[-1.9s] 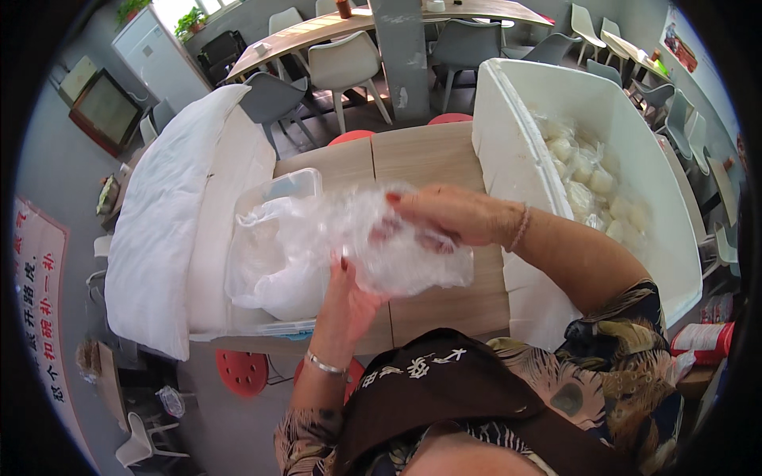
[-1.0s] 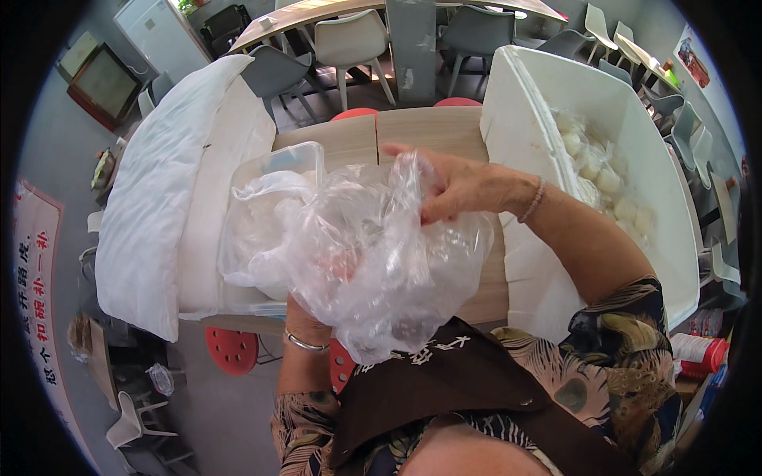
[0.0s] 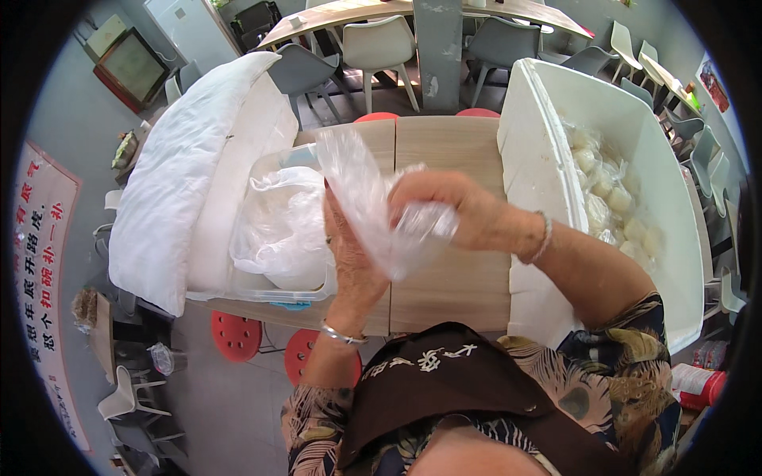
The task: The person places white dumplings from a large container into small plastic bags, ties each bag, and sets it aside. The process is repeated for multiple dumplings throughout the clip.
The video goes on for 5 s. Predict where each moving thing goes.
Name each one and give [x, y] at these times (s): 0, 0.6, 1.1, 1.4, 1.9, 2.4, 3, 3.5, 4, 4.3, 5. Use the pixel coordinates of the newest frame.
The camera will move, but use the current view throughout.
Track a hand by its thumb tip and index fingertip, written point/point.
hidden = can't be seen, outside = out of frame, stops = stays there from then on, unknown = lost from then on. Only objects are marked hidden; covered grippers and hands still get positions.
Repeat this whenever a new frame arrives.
clear plastic bag: [381, 214] [415, 244] [328, 351] [295, 370] [287, 377] [302, 376] [446, 335] [536, 361] [495, 347] [438, 305] [330, 171]
white plastic bag with red print: [282, 228] [282, 228] [282, 228] [282, 228] [282, 228] [282, 228] [282, 228] [282, 228] [282, 228] [282, 228] [301, 162]
left hand: [406, 238]/[351, 191] [397, 313]/[386, 287] [366, 339]/[358, 323] [326, 375]/[328, 363] [283, 402]/[276, 392] [285, 363]/[284, 357] [443, 345]/[449, 320] [519, 366]/[547, 358] [476, 343]/[495, 333] [423, 322]/[431, 288] [314, 189]/[303, 172]
right hand: [397, 228]/[386, 215] [429, 188]/[420, 181] [287, 358]/[274, 358] [251, 343]/[242, 341] [305, 345]/[282, 328] [316, 402]/[289, 351] [452, 335]/[452, 318] [539, 358]/[537, 350] [491, 353]/[492, 338] [430, 309]/[433, 290] [351, 178]/[336, 170]

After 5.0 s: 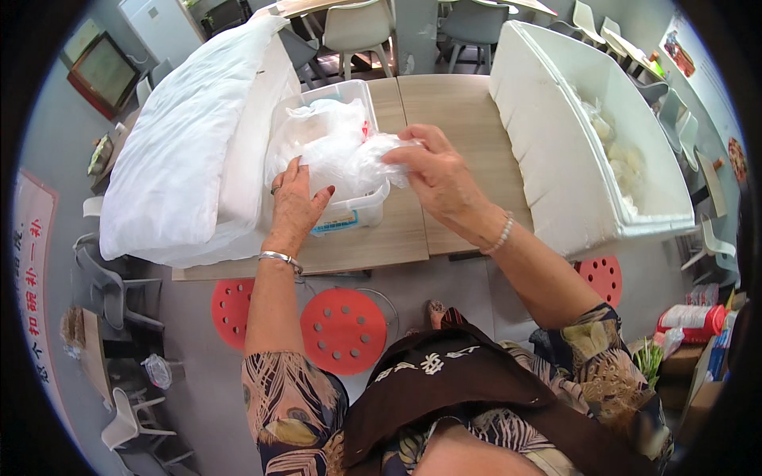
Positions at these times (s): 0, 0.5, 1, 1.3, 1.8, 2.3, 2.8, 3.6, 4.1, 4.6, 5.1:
clear plastic tub with blue handles: [327, 161] [327, 161] [330, 155] [334, 154] [336, 172] [334, 195] [335, 169] [331, 127] stops
white plastic bag with red print: [321, 149] [319, 139] [324, 122] stops
white foam box of bagged buns: [589, 143] [589, 143] [589, 143] [589, 143] [575, 150] [571, 145] [539, 140] [515, 146] [516, 132] stops
red round stool: [343, 331] [343, 331] [343, 331] [343, 331] [343, 331] [343, 331] [343, 331] [343, 331] [355, 330] [399, 300] [433, 284]
left hand: [327, 190]/[306, 166] [310, 180]/[287, 159] [333, 207]/[312, 197] [331, 239]/[311, 207] [336, 247]/[332, 238] [328, 279]/[332, 275] [331, 246]/[335, 246] [327, 325]/[316, 309] [323, 349]/[310, 352] [369, 322]/[359, 314] [427, 310]/[423, 297]
right hand: [413, 172]/[390, 159] [355, 207]/[354, 203] [429, 157]/[437, 151] [626, 163]/[631, 160] [562, 145]/[554, 137] [519, 136]/[514, 132] [461, 141]/[466, 139] [425, 107]/[440, 107] [475, 146]/[447, 98] [462, 132]/[446, 97] [426, 106]/[432, 101]

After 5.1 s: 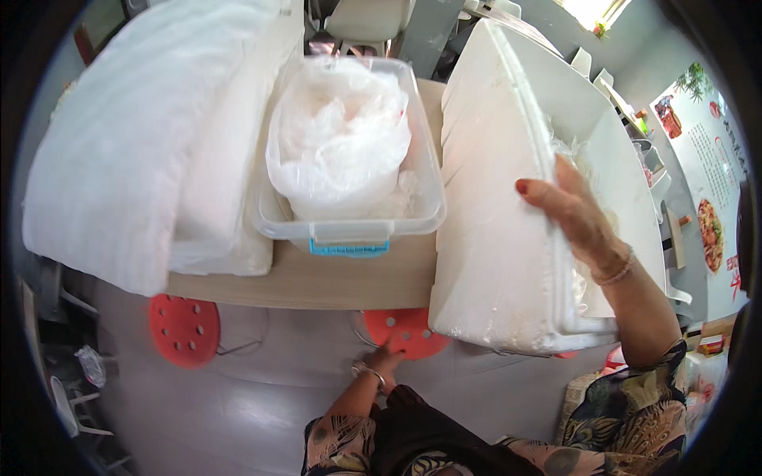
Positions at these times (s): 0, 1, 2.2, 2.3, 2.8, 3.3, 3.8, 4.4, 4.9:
clear plastic bag: hidden hidden hidden hidden hidden hidden [317, 39] [211, 83] [176, 74]
white quilted cover: [131, 143] [121, 54] outside outside [226, 22] [201, 23] stops
right hand: [525, 186]/[514, 168] [523, 198]/[515, 158] [536, 202]/[539, 174] [536, 203]/[540, 176] [535, 187]/[560, 151] [350, 131]/[347, 126] [339, 72]/[341, 59] [241, 134]/[273, 125] [341, 23]/[325, 23]

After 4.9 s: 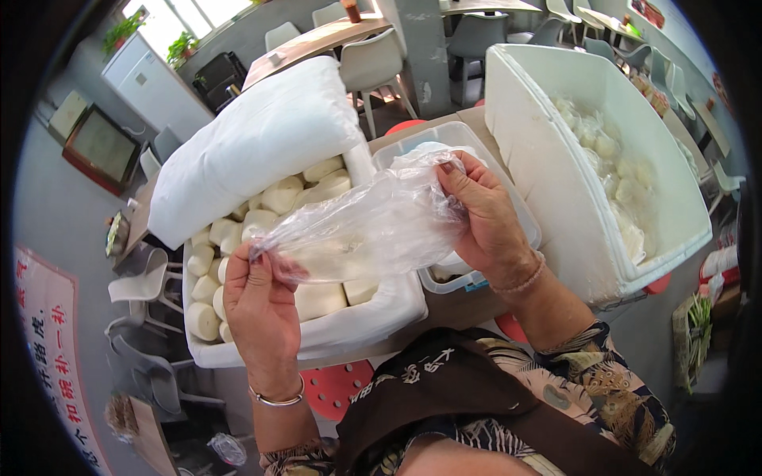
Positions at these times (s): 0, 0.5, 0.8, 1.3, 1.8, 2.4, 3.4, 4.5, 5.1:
clear plastic bag: [363, 226] [353, 365] [324, 393] [304, 317] [267, 295] [321, 280] [293, 268] [290, 285] [291, 312]
white steamed bun: [283, 258] [283, 258] [283, 258] [283, 258] [283, 258] [283, 258] [288, 279] [287, 293] [286, 289]
white steamed bun: [321, 256] [321, 256] [321, 256] [321, 256] [321, 256] [321, 256] [312, 269] [319, 293] [317, 287]
left hand: [258, 252]/[263, 237] [342, 381]/[338, 356] [252, 383]/[261, 378] [235, 342]/[233, 330] [235, 355]/[221, 330] [328, 327]/[302, 300] [286, 299]/[264, 270] [238, 301]/[258, 307] [236, 322]/[233, 310]
right hand: [445, 162]/[434, 163] [349, 328]/[351, 301] [398, 400]/[381, 374] [354, 226]/[335, 217] [342, 196]/[315, 171] [355, 275]/[350, 246] [316, 269]/[306, 236] [316, 273]/[322, 233] [326, 259]/[336, 258]

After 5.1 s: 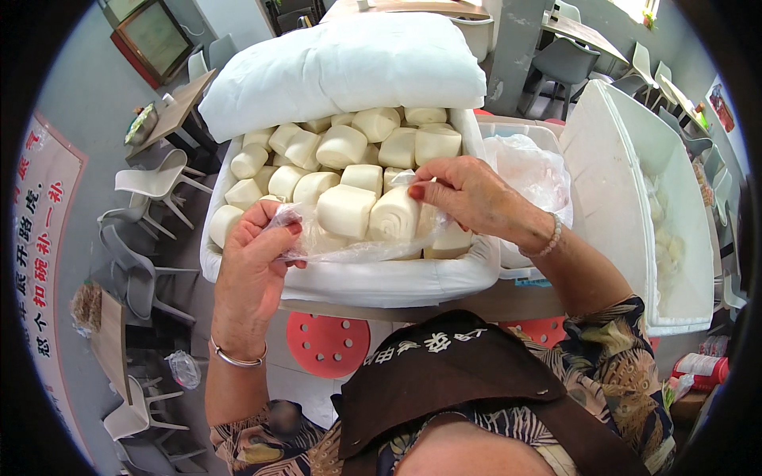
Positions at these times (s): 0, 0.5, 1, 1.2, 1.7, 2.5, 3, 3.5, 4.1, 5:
clear plastic bag: [357, 232] [365, 218] [370, 219] [359, 219] [376, 215] [386, 150] [415, 190] [408, 204] [422, 214] [398, 219]
white steamed bun: [345, 211] [324, 198] [339, 217] [359, 212] [370, 205] [369, 140] [394, 188] [388, 202] [401, 215] [385, 224]
white steamed bun: [394, 215] [372, 219] [369, 262] [377, 254] [411, 211] [429, 153] [443, 189] [437, 210] [443, 220] [424, 217]
left hand: [290, 224]/[290, 210] [274, 218]/[279, 208] [277, 205]/[288, 201] [300, 200]/[306, 193] [240, 167]/[250, 177] [251, 144]/[272, 80] [322, 91]/[367, 89] [338, 162]/[343, 150] [334, 166]/[340, 165] [359, 186]/[369, 179]
right hand: [415, 190]/[418, 195] [460, 135]/[445, 144] [452, 169]/[431, 152] [411, 274]/[392, 239] [449, 177]/[442, 163] [515, 92]/[459, 23] [434, 122]/[417, 47] [435, 177]/[427, 138] [470, 141]/[428, 146] [438, 246]/[445, 230]

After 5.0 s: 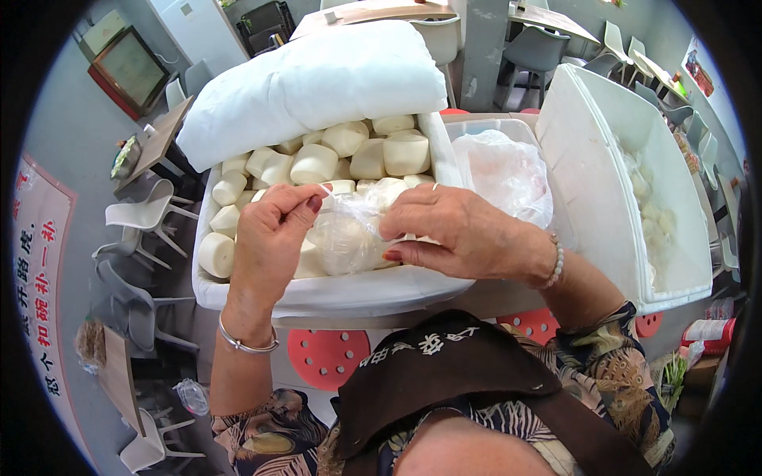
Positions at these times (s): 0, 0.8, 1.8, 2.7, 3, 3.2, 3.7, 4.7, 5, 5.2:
clear plastic bag: [354, 232] [427, 144] hidden hidden hidden hidden hidden hidden hidden hidden
clear plastic bag: hidden hidden [510, 183] [370, 169] [348, 194] [347, 179] [312, 148] [347, 225] [399, 252] [389, 288]
white steamed bun: [342, 238] [407, 141] hidden hidden hidden hidden hidden hidden hidden hidden
white steamed bun: [381, 226] [442, 154] hidden hidden hidden hidden hidden hidden hidden hidden
left hand: [315, 204]/[325, 196] [328, 179]/[336, 139] [356, 216]/[357, 210] [334, 158]/[338, 143] [304, 180]/[311, 166] [307, 190]/[312, 182] [204, 221]/[236, 199] [246, 221]/[255, 203] [320, 286]/[333, 262] [299, 318]/[306, 288]
right hand: [394, 254]/[399, 238] [476, 83]/[474, 85] [508, 148]/[508, 153] [417, 158]/[411, 143] [369, 172]/[355, 167] [384, 129]/[371, 140] [435, 108]/[403, 122] [401, 204]/[384, 191] [448, 154]/[426, 167] [505, 221]/[441, 233]

